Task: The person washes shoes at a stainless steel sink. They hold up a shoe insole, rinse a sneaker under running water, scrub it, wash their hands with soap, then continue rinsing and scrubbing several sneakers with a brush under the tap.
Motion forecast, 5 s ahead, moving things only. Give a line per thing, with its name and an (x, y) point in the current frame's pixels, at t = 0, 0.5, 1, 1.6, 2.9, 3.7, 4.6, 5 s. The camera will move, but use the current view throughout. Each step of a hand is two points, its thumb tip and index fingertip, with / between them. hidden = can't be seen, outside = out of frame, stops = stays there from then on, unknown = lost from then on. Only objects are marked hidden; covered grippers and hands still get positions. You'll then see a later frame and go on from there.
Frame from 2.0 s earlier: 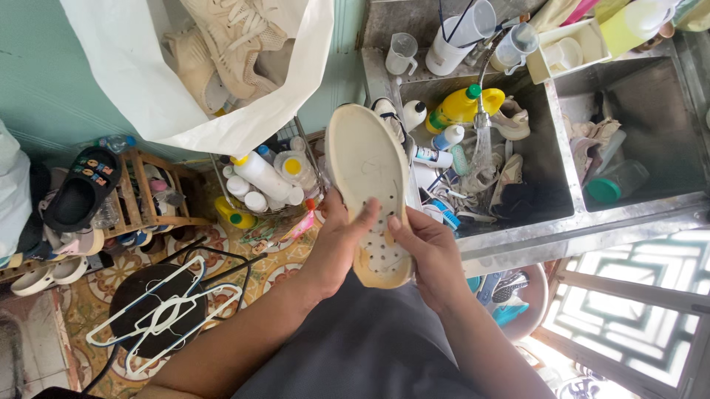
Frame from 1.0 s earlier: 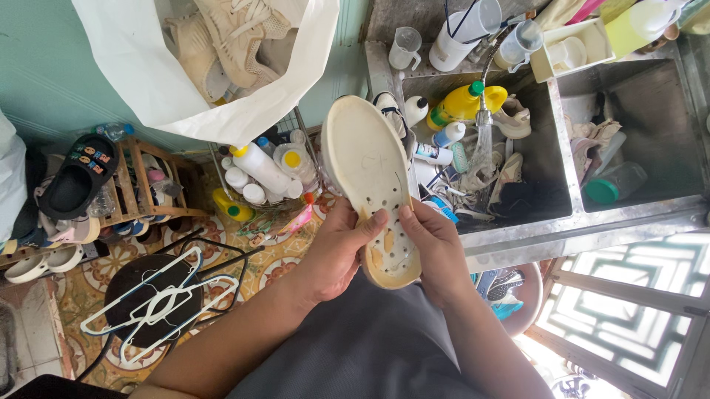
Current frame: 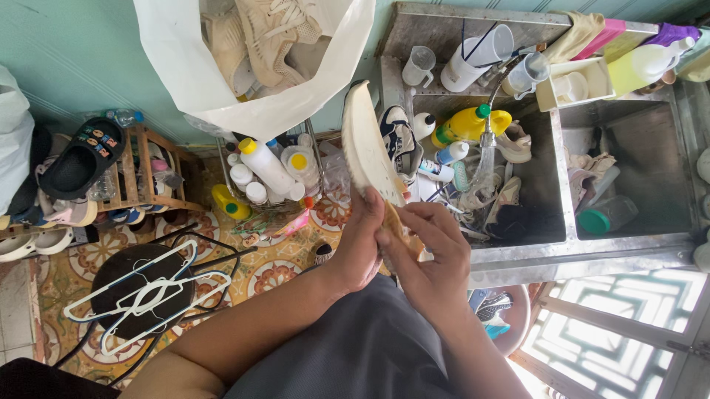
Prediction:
cream perforated shoe sole: (375, 177) (374, 176) (361, 173) (343, 168) (350, 168) (348, 190) (309, 220) (289, 207)
yellowish strip of old glue: (395, 270) (401, 256) (397, 242) hidden (374, 265) (408, 246) (225, 10) hidden
left hand: (365, 191)/(378, 169) (353, 194)/(392, 182) (332, 184)/(390, 176) (311, 185)/(384, 174) (320, 176)/(379, 172) (306, 172)/(373, 181) (267, 203)/(338, 207) (244, 196)/(315, 191)
right hand: (386, 236)/(400, 212) (403, 247)/(402, 241) (413, 231)/(421, 208) (351, 236)/(365, 235) (360, 263)/(379, 255) (439, 215)/(413, 241) outside (297, 104)/(287, 97)

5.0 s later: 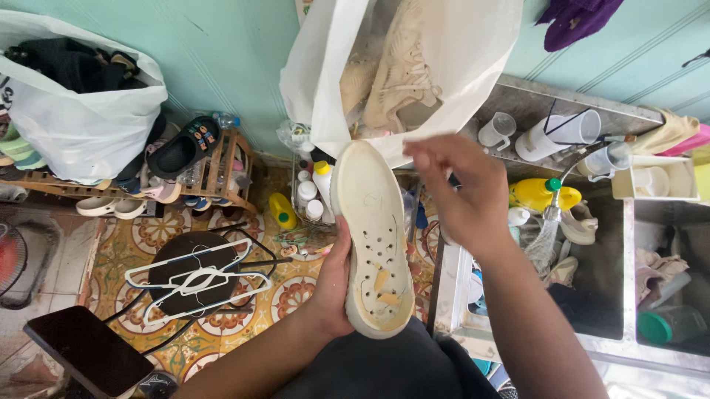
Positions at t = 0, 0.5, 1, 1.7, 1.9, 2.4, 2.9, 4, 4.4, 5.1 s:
cream perforated shoe sole: (374, 238) (435, 223) (391, 7) (377, 6) (376, 9) (356, 13) (381, 50) (378, 59) (373, 64) (373, 65)
left hand: (338, 218)/(400, 230) (395, 192)/(455, 213) (417, 13)/outside (395, 29)/(387, 6) (401, 35)/(386, 11) (357, 41)/(364, 21) (398, 90)/(369, 36) (380, 72)/(389, 62) (360, 63)/(384, 67) (341, 54)/(391, 61)
right hand: (421, 156)/(412, 147) (435, 310)/(433, 261) (419, 89)/(419, 68) (396, 82)/(380, 101) (398, 90)/(394, 104) (412, 120)/(415, 90) (390, 117)/(388, 99) (402, 91)/(404, 85) (401, 85)/(401, 87) (418, 92)/(415, 70)

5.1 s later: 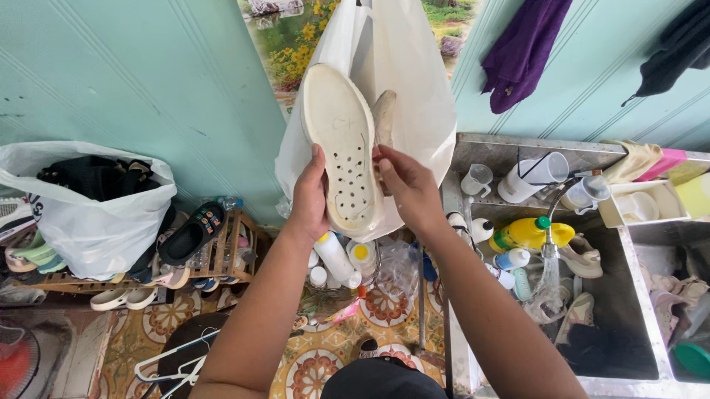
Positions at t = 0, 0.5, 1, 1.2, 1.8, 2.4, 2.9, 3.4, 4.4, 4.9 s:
cream perforated shoe sole: (343, 150) (401, 162) (384, 109) (375, 103) (373, 111) (378, 117) (409, 117) (359, 129) hidden hidden
left hand: (315, 147)/(358, 144) (390, 214)/(382, 171) (389, 147)/(386, 131) (373, 132)/(383, 123) (366, 147)/(379, 134) (355, 171)/(367, 139) (371, 233)/(350, 211) (362, 285)/(368, 268) outside (466, 395)/(479, 386)
right hand: (385, 165)/(381, 148) (397, 229)/(420, 183) (373, 180)/(407, 127) (359, 179)/(394, 114) (370, 188)/(383, 126) (373, 190)/(393, 125) (421, 169)/(397, 140) (391, 244)/(385, 202) outside unknown

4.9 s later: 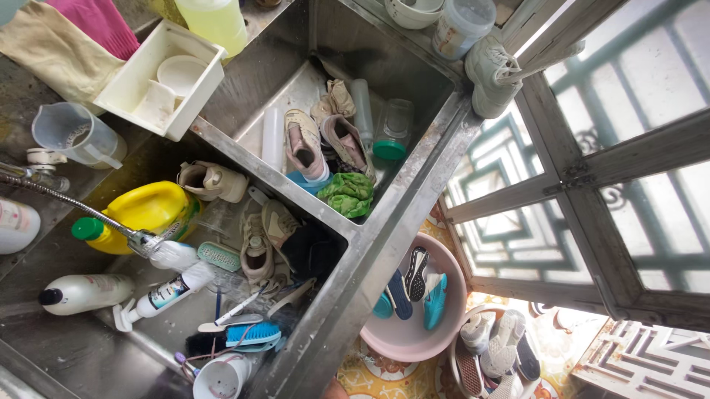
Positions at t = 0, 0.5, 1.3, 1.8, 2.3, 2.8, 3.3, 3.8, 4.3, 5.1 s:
navy and white sneaker: outside outside outside outside outside (171, 353) (195, 317) (232, 268) (247, 266) (231, 261)
left hand: outside/(281, 394) outside outside outside outside (109, 385)/(171, 337) (157, 343)/(184, 319) (215, 284)/(208, 288) (233, 259)/(234, 273) (210, 255)/(224, 256)

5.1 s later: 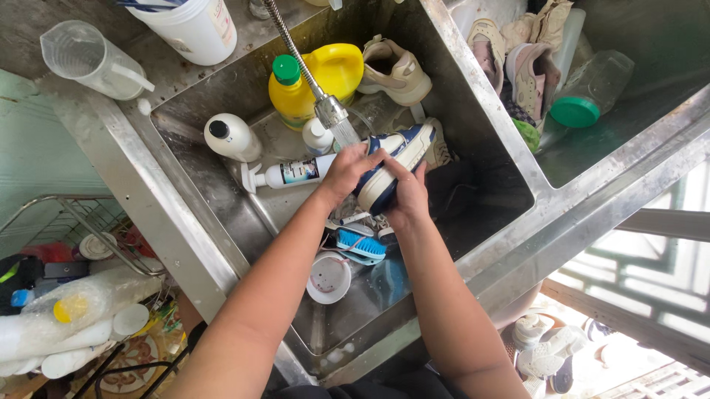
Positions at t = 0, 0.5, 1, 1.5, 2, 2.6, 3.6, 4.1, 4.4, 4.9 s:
navy and white sneaker: (394, 166) (396, 159) (389, 155) (386, 158) (411, 121) (318, 194) (296, 218) stops
bunch of off-white shoelaces: hidden hidden hidden hidden hidden hidden (368, 199) (350, 179) (373, 156) (361, 177)
left hand: (378, 151)/(384, 158) (377, 146)/(382, 158) (367, 149)/(369, 150) (375, 138)/(367, 160) (367, 145)/(377, 150) (318, 209)/(305, 209) (354, 201)/(355, 183) (345, 167)/(359, 155) (370, 169)/(377, 156) (338, 167)/(354, 152)
right hand: (389, 158)/(415, 146) (385, 159)/(419, 143) (386, 153)/(412, 139) (387, 155)/(401, 141) (378, 161)/(436, 120) (366, 188)/(367, 185) (387, 198)/(380, 194) (354, 201)/(355, 187) (376, 153)/(380, 144) (393, 141)/(371, 158)

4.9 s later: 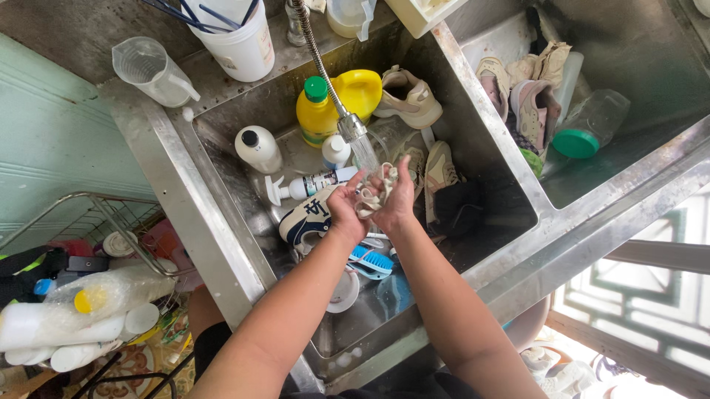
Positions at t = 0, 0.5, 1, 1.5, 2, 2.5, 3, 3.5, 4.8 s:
bunch of off-white shoelaces: (374, 192) (359, 184) (372, 186) (385, 189) (368, 180) (307, 235) (297, 233) (289, 217) (281, 224)
left hand: (353, 182)/(367, 168) (349, 165)/(377, 158) (370, 185)/(388, 181) (340, 166)/(375, 164) (355, 166)/(363, 159) (264, 194)/(289, 225) (269, 213)/(299, 206) (253, 193)/(278, 195) (264, 205)/(280, 192)
right hand: (405, 160)/(384, 174) (359, 184)/(375, 162) (388, 170)/(397, 161) (402, 154)/(390, 154) (370, 180)/(384, 144) (370, 176)/(369, 169) (362, 197)/(367, 189) (388, 207)/(389, 199) (397, 211)/(407, 172)

